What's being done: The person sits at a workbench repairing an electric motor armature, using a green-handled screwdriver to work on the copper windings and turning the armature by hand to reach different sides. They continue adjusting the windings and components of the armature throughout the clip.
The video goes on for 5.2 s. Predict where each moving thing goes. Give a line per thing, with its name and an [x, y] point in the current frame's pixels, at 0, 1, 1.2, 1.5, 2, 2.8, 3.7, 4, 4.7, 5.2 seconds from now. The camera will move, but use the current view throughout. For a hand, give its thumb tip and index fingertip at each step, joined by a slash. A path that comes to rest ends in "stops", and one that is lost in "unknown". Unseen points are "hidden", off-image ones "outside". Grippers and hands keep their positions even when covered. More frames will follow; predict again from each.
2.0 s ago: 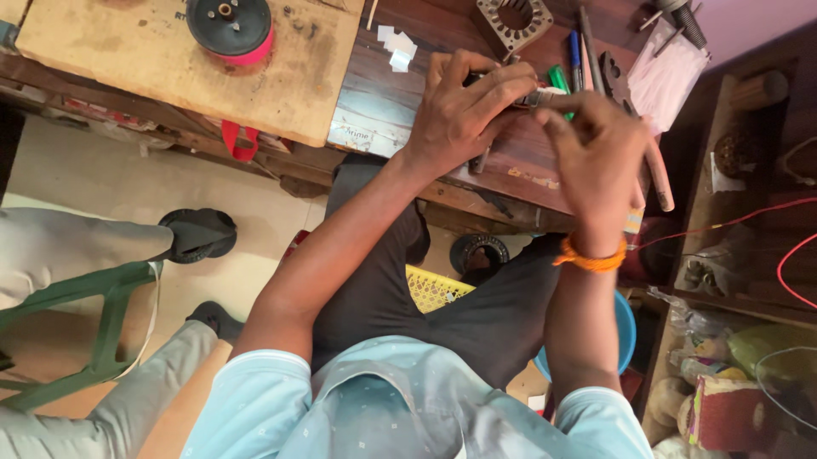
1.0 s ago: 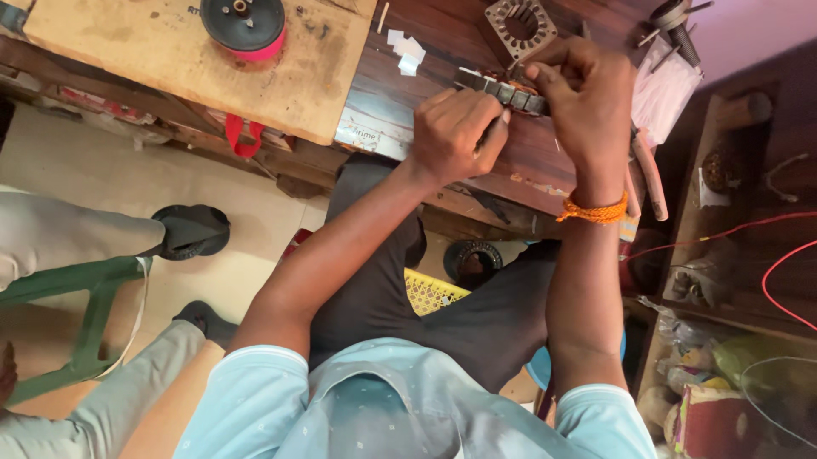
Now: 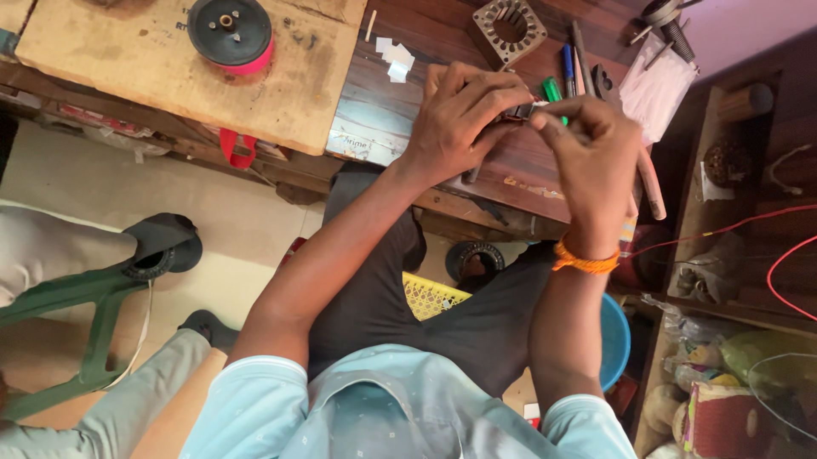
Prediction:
left hand: [517, 126]/[526, 94] [494, 119]/[483, 122] [497, 118]/[482, 121] [500, 121]/[485, 128] [521, 124]/[530, 88] [513, 135]/[527, 120] [496, 121]/[489, 123] [519, 125]/[532, 96] [514, 135]/[523, 124] [510, 136]/[519, 125]
right hand: [534, 121]/[541, 119] [535, 113]/[539, 106] [529, 73]/[532, 70] [531, 70]/[530, 67] [563, 83]/[564, 80] [520, 150]/[525, 143] [531, 68]/[533, 68] [555, 94]/[557, 90] [527, 147]/[534, 144] [533, 173]/[541, 165]

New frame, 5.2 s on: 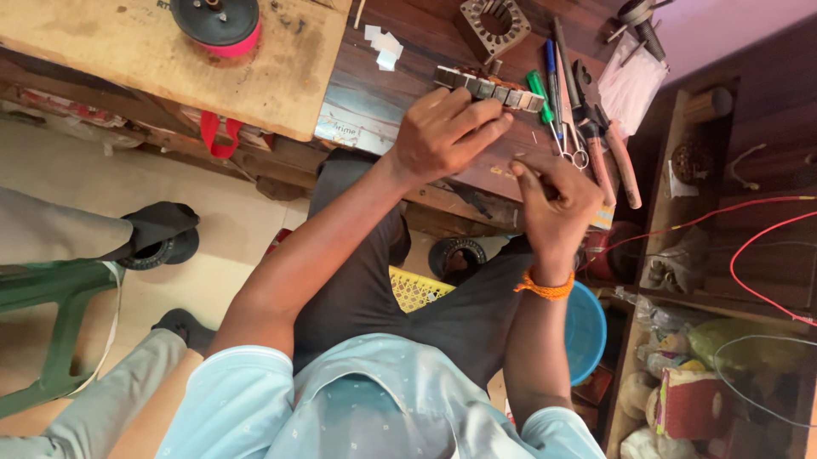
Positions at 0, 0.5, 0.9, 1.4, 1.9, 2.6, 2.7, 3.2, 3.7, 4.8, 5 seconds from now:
left hand: [494, 127]/[503, 115] [482, 112]/[469, 118] [498, 118]/[508, 101] [500, 118]/[507, 84] [488, 133]/[501, 117] [475, 111]/[464, 117] [476, 111]/[465, 118] [503, 120]/[510, 83] [498, 128]/[509, 112] [477, 107]/[468, 107] [496, 121]/[511, 85]
right hand: [515, 164]/[522, 156] [515, 69]/[525, 68] [535, 64]/[537, 67] [525, 119]/[529, 115] [495, 155]/[503, 151] [503, 64]/[508, 60] [506, 64]/[510, 60] [542, 103]/[544, 100] [503, 138]/[507, 137] [516, 71]/[520, 72] [531, 79]/[533, 78]

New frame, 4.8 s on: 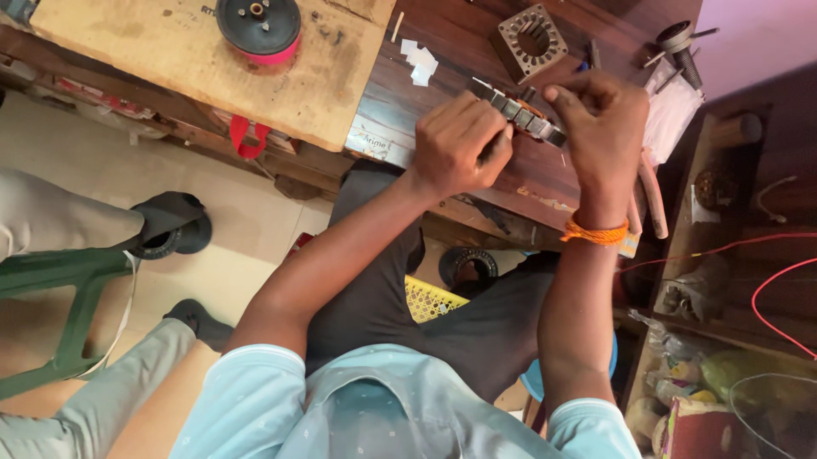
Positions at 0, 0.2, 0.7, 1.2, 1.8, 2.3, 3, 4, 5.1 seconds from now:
left hand: [508, 128]/[500, 128] [526, 143]/[546, 110] [523, 132]/[548, 105] [513, 135]/[539, 117] [518, 134]/[509, 132] [512, 129]/[497, 133] [512, 130]/[502, 134] [517, 150]/[525, 139] [513, 133]/[507, 122]
right hand: [549, 93]/[552, 94] [563, 102]/[566, 101] [558, 139]/[563, 134] [515, 160]/[521, 158] [555, 161]/[562, 151] [540, 88]/[539, 85] [540, 81]/[546, 83] [523, 174]/[534, 173] [550, 87]/[554, 87]

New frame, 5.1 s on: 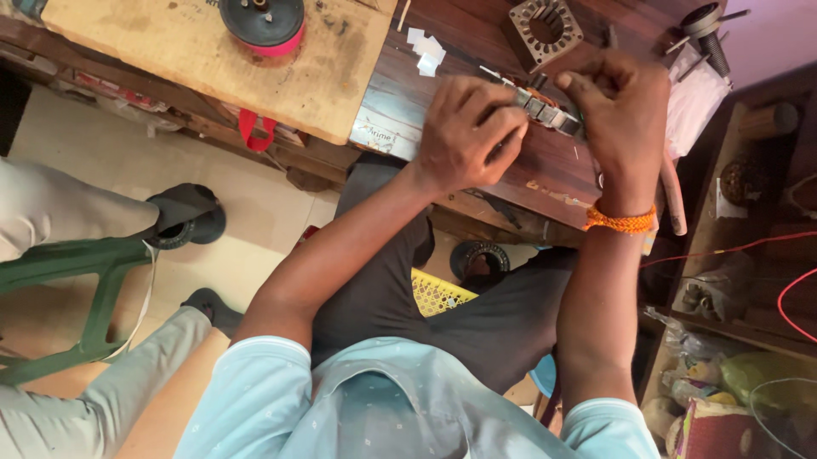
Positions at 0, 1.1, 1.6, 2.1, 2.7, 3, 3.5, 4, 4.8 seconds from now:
left hand: [524, 124]/[517, 113] [533, 132]/[527, 130] [515, 114]/[502, 119] [538, 127]/[553, 94] [538, 147]/[547, 127] [533, 129]/[522, 124] [521, 115]/[504, 119] [539, 129]/[563, 98] [530, 128]/[517, 129]
right hand: [563, 76]/[568, 76] [551, 168]/[559, 164] [553, 74]/[558, 71] [584, 94]/[588, 94] [533, 152]/[543, 151] [550, 173]/[559, 165] [555, 68]/[557, 67] [582, 114]/[587, 113] [549, 170]/[556, 162]

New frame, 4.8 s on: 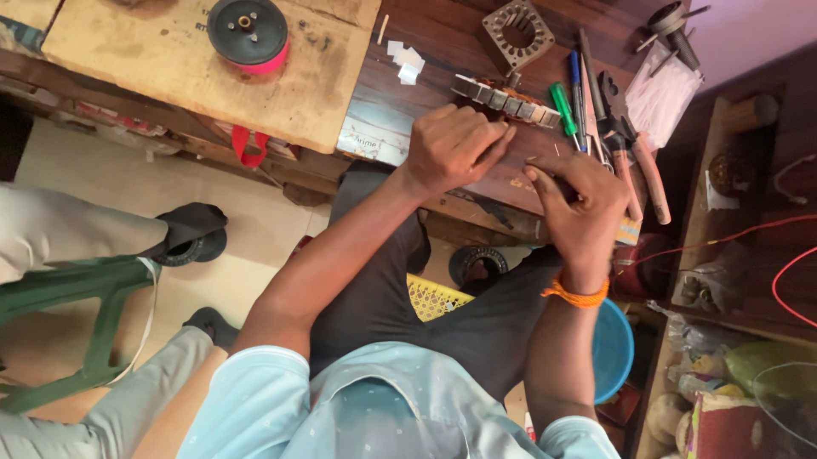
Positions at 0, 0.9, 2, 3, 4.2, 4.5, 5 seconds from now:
left hand: [510, 129]/[497, 131] [521, 131]/[533, 103] [499, 121]/[485, 126] [514, 135]/[534, 120] [505, 118]/[487, 124] [500, 120]/[485, 124] [518, 137]/[524, 100]
right hand: [531, 168]/[537, 160] [569, 104]/[571, 98] [533, 87]/[541, 83] [527, 145]/[531, 142] [532, 81]/[533, 81] [527, 86]/[533, 86] [552, 106]/[556, 106]

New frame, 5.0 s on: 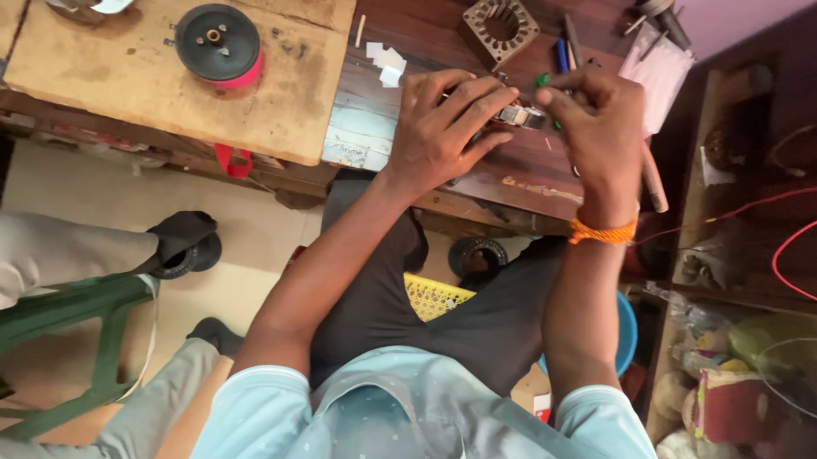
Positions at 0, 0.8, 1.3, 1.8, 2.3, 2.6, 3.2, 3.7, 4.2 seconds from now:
left hand: [506, 130]/[510, 93] [497, 129]/[486, 131] [485, 119]/[471, 125] [500, 122]/[498, 108] [513, 127]/[518, 94] [500, 140]/[499, 129] [486, 121]/[471, 129] [513, 131]/[518, 97] [506, 134]/[511, 101]
right hand: [540, 96]/[543, 95] [527, 158]/[533, 151] [507, 68]/[510, 66] [540, 84]/[545, 80] [519, 139]/[522, 134] [516, 165]/[520, 160] [511, 77]/[519, 74] [559, 91]/[560, 89] [513, 151]/[515, 139]

